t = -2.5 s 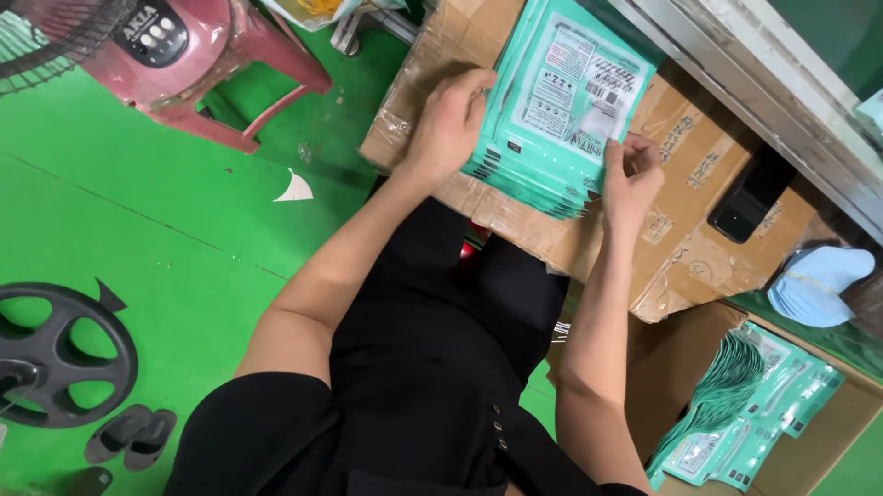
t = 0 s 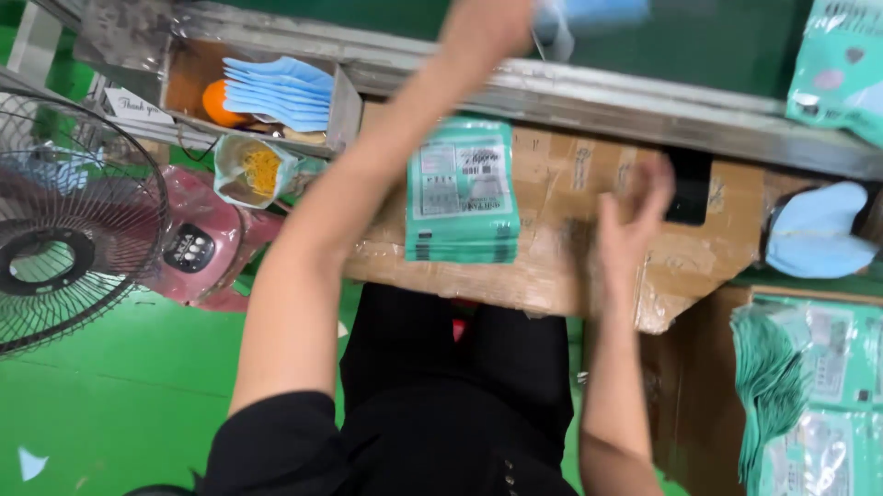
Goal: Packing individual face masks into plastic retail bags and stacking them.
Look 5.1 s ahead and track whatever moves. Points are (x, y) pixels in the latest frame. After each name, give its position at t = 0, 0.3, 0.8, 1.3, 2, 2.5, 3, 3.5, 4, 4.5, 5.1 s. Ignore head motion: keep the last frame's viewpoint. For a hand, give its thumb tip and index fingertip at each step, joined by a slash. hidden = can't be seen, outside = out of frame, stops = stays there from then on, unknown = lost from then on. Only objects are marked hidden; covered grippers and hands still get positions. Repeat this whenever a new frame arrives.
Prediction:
stack of blue face masks: (586, 14) (644, 235) (610, 257) (603, 232) (613, 259) (608, 244) (615, 244) (643, 262) (646, 251) (606, 221) (551, 252)
teal plastic retail bag: (461, 176) (461, 176) (461, 176) (461, 176) (461, 176) (461, 176) (461, 176) (461, 176) (461, 176) (478, 165) (552, 185)
left hand: (572, 58)/(594, 29) (597, 252)/(617, 188) (583, 282)/(583, 206) (585, 257)/(578, 232) (572, 239)/(574, 230) (531, 211)/(539, 205) (552, 219)/(555, 209) (596, 262)/(615, 227) (605, 268)/(610, 209) (481, 222)/(485, 215) (533, 211)/(532, 205)
right hand: (602, 194)/(645, 163) (635, 257)/(701, 226) (582, 275)/(672, 233) (626, 250)/(638, 246) (670, 275)/(660, 258) (701, 283)/(686, 254) (700, 278)/(684, 251) (656, 266)/(707, 243) (646, 279)/(667, 258) (630, 221)/(631, 199) (565, 239)/(577, 236)

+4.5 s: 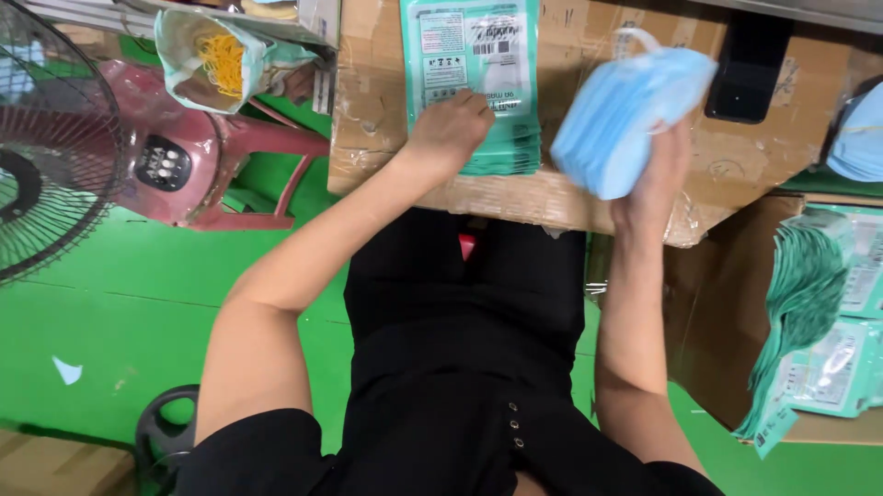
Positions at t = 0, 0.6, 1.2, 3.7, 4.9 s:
stack of blue face masks: (628, 121) (559, 164) (587, 102) hidden hidden
stack of blue face masks: hidden hidden hidden outside (638, 180)
teal plastic retail bag: (470, 58) (564, 77) (512, 29) outside hidden
left hand: (477, 132)/(481, 122) (537, 114)/(536, 106) (547, 125)/(541, 107) outside (608, 202)/(613, 126)
right hand: (657, 118)/(660, 90) (577, 148)/(591, 143) (605, 158)/(606, 132) (677, 87)/(733, 35) (624, 210)/(656, 179)

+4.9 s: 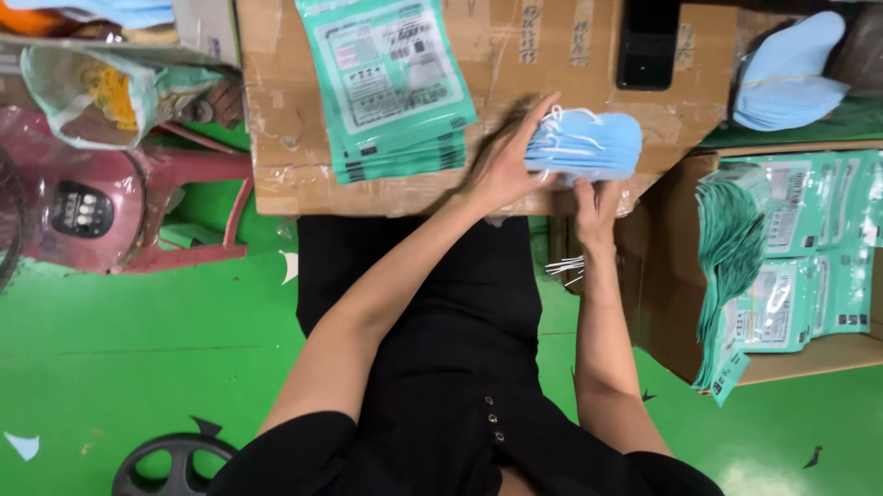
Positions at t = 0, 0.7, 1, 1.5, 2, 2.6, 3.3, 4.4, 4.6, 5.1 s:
stack of blue face masks: (584, 145) (491, 95) (478, 118) (510, 124) (529, 88) (534, 140) (555, 194) hidden hidden hidden
stack of blue face masks: hidden hidden hidden hidden hidden hidden outside outside outside (611, 129)
teal plastic retail bag: (389, 72) (363, 32) (373, 56) outside (496, 25) (602, 140) (644, 201) outside outside hidden
left hand: (558, 171)/(550, 93) (398, 99)/(407, 92) (425, 92)/(426, 90) (461, 131)/(448, 116) (483, 116)/(473, 101) (507, 166)/(515, 96) (485, 138)/(490, 132) outside outside (568, 190)/(566, 66)
right hand: (575, 177)/(601, 142) (527, 79)/(520, 60) (498, 99)/(499, 79) (535, 101)/(546, 94) (555, 114)/(566, 92) (559, 156)/(587, 130) (648, 137)/(643, 143) outside (637, 54)/(656, 9) (588, 170)/(638, 110)

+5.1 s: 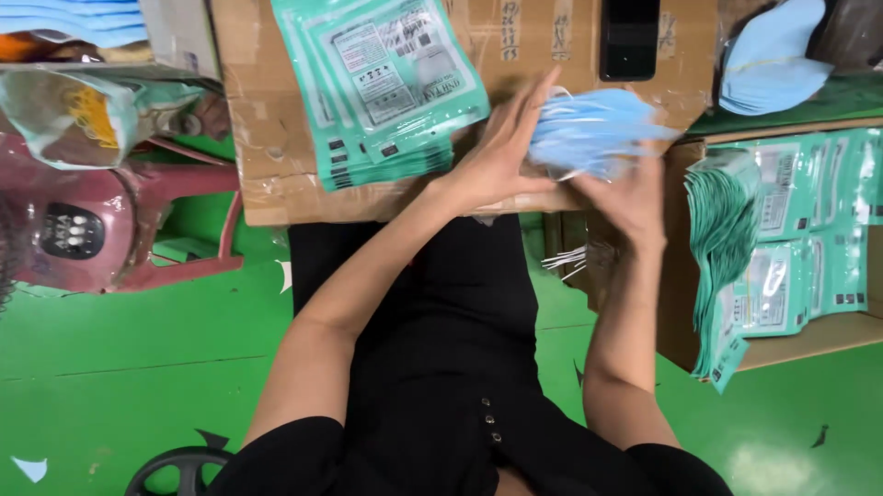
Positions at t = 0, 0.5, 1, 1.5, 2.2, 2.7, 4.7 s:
stack of blue face masks: (593, 132) (577, 155) (611, 108) (470, 129) (502, 132) (486, 46) hidden
teal plastic retail bag: (400, 66) (400, 66) (403, 66) (412, 57) (466, 58) (480, 64) hidden
left hand: (555, 192)/(547, 71) (554, 190)/(552, 88) (438, 128)/(434, 111) (431, 107)/(430, 102) (479, 145)/(476, 129) (527, 189)/(519, 159) unknown
right hand: (574, 172)/(620, 111) (540, 181)/(616, 110) (634, 117)/(630, 95) (500, 109)/(500, 82) (525, 112)/(556, 79) (529, 134)/(524, 131) (612, 89)/(663, 33)

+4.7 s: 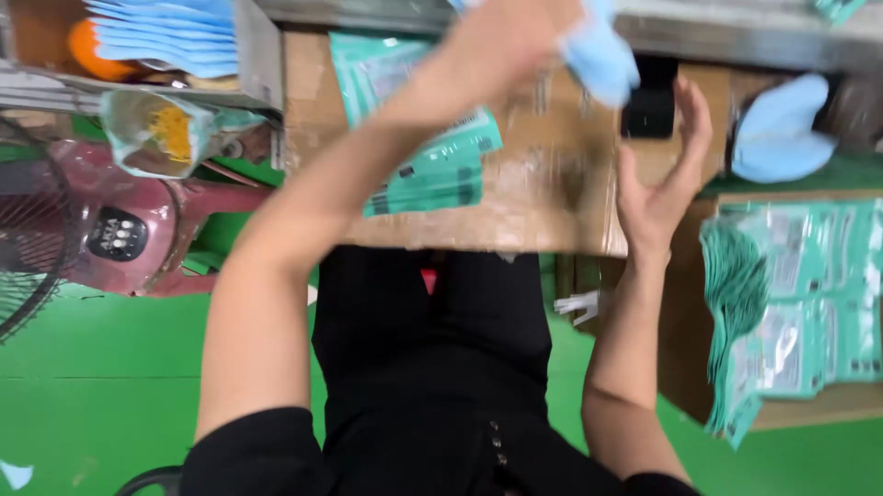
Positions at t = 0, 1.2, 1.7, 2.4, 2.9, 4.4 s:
stack of blue face masks: hidden (602, 153) (488, 168) (513, 162) (525, 142) (564, 140)
teal plastic retail bag: (421, 103) (422, 104) (424, 106) (471, 102) (523, 144) (572, 126)
right hand: (625, 142)/(671, 100) (630, 162)/(628, 144) (504, 158)/(503, 147) (531, 163)/(558, 139) (551, 185)/(555, 175) (631, 139)/(667, 133)

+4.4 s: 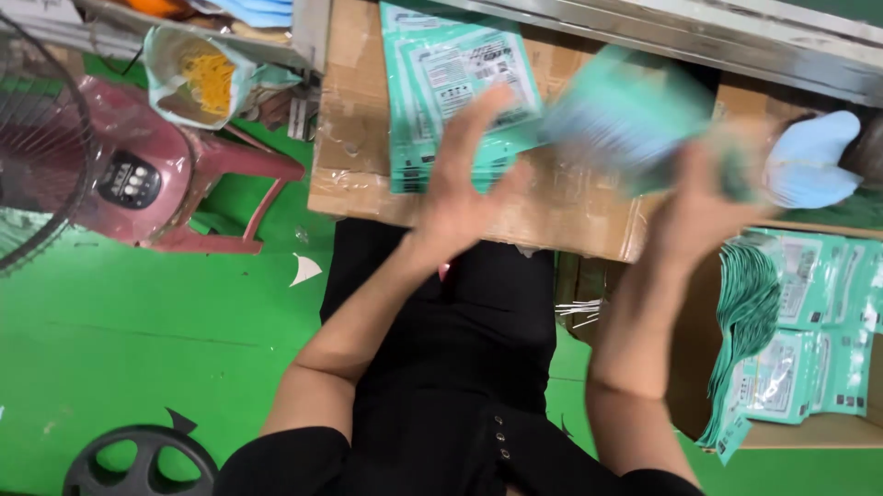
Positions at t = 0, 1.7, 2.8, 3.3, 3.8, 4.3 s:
stack of blue face masks: hidden outside (630, 211) (667, 185) (512, 146) (565, 158)
teal plastic retail bag: (635, 121) outside hidden hidden hidden hidden
teal plastic retail bag: (469, 80) (469, 80) (469, 80) (469, 80) (465, 74) (530, 89)
left hand: (518, 163)/(503, 112) outside (599, 244)/(609, 145) (538, 177)/(550, 150) (482, 121)/(485, 117) (535, 182)/(537, 175)
right hand: (695, 141)/(734, 140) (603, 99)/(606, 82) (603, 221)/(701, 177) (685, 201)/(696, 182) (544, 132)/(552, 112) (575, 155)/(590, 151)

